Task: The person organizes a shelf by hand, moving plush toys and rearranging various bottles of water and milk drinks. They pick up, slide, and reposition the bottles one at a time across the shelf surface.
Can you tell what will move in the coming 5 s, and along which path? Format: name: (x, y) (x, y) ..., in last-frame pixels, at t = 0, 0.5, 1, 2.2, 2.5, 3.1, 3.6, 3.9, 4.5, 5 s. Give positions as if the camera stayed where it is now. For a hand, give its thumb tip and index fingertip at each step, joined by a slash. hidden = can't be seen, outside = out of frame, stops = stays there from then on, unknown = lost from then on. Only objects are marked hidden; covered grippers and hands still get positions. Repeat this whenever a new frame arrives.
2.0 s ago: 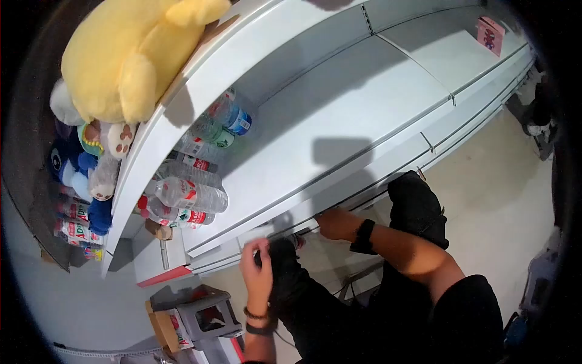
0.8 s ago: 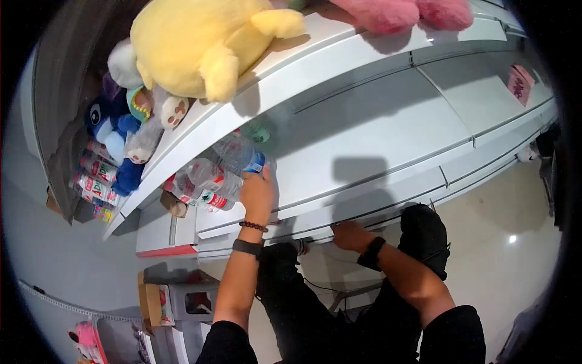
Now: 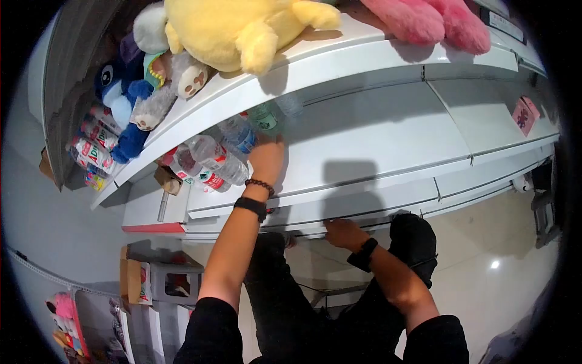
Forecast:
green water bottle: (265, 119) (264, 119) (233, 153) stops
water bottle with white and red label: (290, 106) (290, 106) (290, 106) (280, 103) (286, 101) (260, 112) (254, 112) stops
left hand: (282, 138)/(270, 144) (277, 128)/(265, 129) (253, 167)/(239, 178) (294, 106)/(277, 113) (299, 105)/(275, 107) (285, 118)/(265, 122) (278, 123)/(265, 122) (318, 151)/(308, 145) (273, 313)/(257, 295) (258, 312)/(240, 296)
right hand: (329, 235)/(330, 228) (327, 232)/(330, 225) (329, 236)/(331, 229) (321, 234)/(321, 223) (325, 229)/(326, 225) (325, 232)/(327, 226) (328, 230)/(331, 224) (331, 228)/(333, 222) (398, 245)/(407, 226) (392, 244)/(401, 241)

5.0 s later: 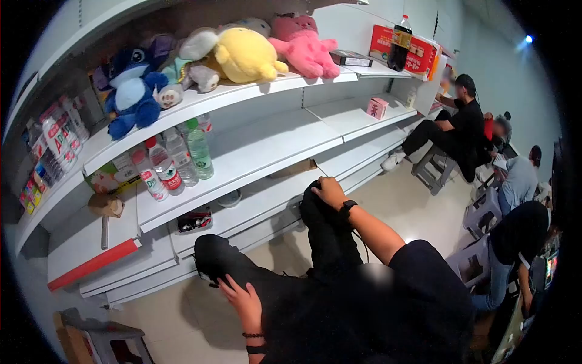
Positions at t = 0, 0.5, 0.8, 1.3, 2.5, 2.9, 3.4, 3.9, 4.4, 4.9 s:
green water bottle: (200, 150) (200, 150) (200, 150) (200, 150) (200, 150) (201, 153) (215, 142) stops
clear ribbed water bottle: (182, 159) (182, 159) (182, 159) (182, 159) (182, 159) (182, 159) (182, 159) (182, 159) (200, 155) hidden
left hand: (247, 285)/(225, 275) (247, 288)/(225, 278) (247, 288)/(225, 279) (246, 288)/(222, 279) (243, 281)/(211, 285) stops
right hand: (316, 187)/(320, 185) (323, 192)/(329, 191) (320, 215)/(325, 217) (325, 190)/(332, 196) (212, 146)/(212, 140) (209, 160)/(206, 149) (211, 151)/(216, 135) (200, 171)/(203, 160) (203, 170)/(210, 153) (225, 132)/(230, 120)

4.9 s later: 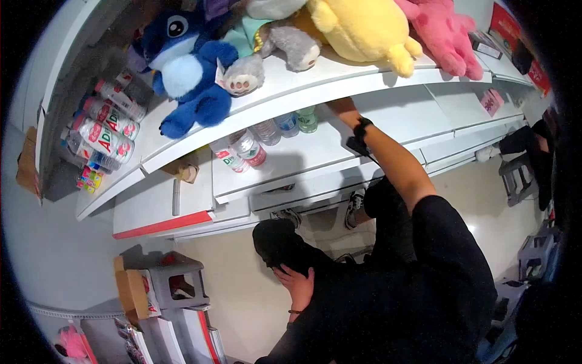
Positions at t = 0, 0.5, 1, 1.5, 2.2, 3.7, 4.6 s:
red-label water bottle: (248, 148) (248, 148) (244, 143) (346, 115) (320, 105) hidden hidden
right hand: (322, 100)/(329, 85) (331, 117)/(332, 114) (247, 163)/(256, 146) (340, 132)/(350, 110) (325, 149)/(322, 145) (346, 152)/(341, 137) (419, 179)/(425, 165)

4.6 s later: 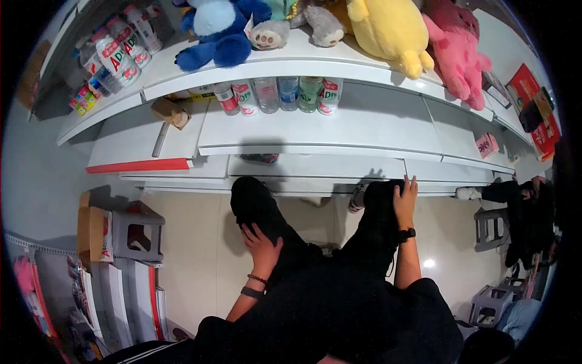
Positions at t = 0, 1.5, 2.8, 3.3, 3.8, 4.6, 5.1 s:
left hand: (280, 238)/(253, 224) (225, 109)/(214, 106) (230, 108)/(222, 103) (231, 123)/(221, 116) (231, 124)/(220, 116) (245, 148)/(231, 135) (274, 231)/(263, 214)
right hand: (398, 187)/(407, 175) (411, 188)/(416, 183) (407, 186)/(412, 181) (407, 186)/(412, 180) (408, 186)/(412, 181) (406, 186)/(413, 181) (392, 203)/(407, 191)

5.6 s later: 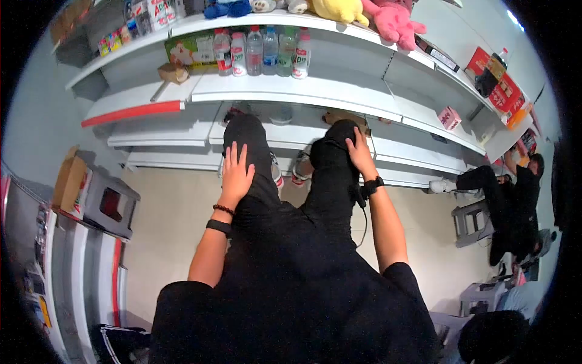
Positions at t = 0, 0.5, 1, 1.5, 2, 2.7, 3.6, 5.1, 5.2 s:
blue-label water bottle: (270, 51) (270, 51) (270, 51) (270, 51) (270, 51) (270, 51) (270, 51) (295, 52) (316, 55)
green water bottle: (286, 52) (286, 52) (286, 52) (286, 52) (286, 52) (286, 52) (299, 48) (346, 62) (346, 62)
red-label water bottle: hidden hidden hidden (301, 59) (300, 59) (331, 61) (326, 56) stops
white AD milk bottle: (302, 56) (302, 56) (301, 56) (324, 58) (313, 53) stops
left hand: (252, 165)/(245, 145) (257, 174)/(252, 156) (237, 175)/(228, 160) (238, 175)/(231, 160) (238, 176)/(231, 162) (240, 176)/(232, 162) (244, 178)/(237, 163) stops
right hand: (347, 139)/(357, 127) (320, 98)/(325, 87) (296, 66)/(303, 67) (316, 65)/(327, 64) (302, 63)/(311, 54) (325, 61)/(339, 58) (297, 63)/(305, 56) (291, 65)/(299, 66) (310, 69)/(317, 70)

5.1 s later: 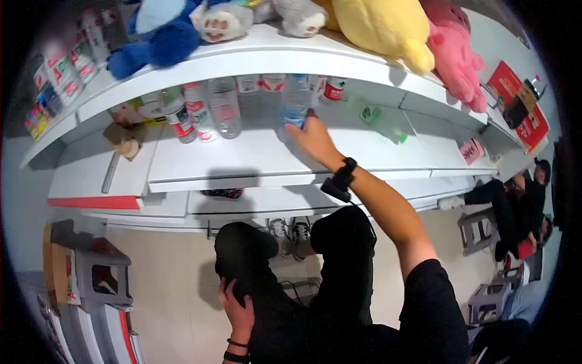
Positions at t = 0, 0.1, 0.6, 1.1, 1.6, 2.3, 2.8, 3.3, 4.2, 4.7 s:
blue-label water bottle: (295, 103) (330, 105) (356, 96) (352, 90) stops
green water bottle: (377, 121) (377, 121) (377, 121) (373, 106) (387, 108) (367, 94) (366, 88) stops
clear ribbed water bottle: (225, 107) (225, 107) (225, 107) (225, 107) (225, 107) (225, 107) (225, 107) (275, 102) (297, 89) (286, 87)
left hand: (247, 297)/(234, 283) (249, 297)/(237, 281) (250, 295)/(239, 280) (252, 291)/(241, 276) (249, 295)/(238, 279) (251, 291)/(240, 276) (254, 296)/(242, 280) (245, 297)/(233, 282) (256, 294)/(246, 278) (251, 296)/(240, 280)
right hand: (288, 124)/(299, 120) (319, 127)/(328, 124) (346, 103)/(361, 100) (368, 112)/(379, 95) (397, 119)/(405, 113) (382, 78)/(383, 77) (243, 120)/(253, 101) (267, 122)/(284, 102) (289, 106)/(305, 92) (208, 136)/(219, 124)

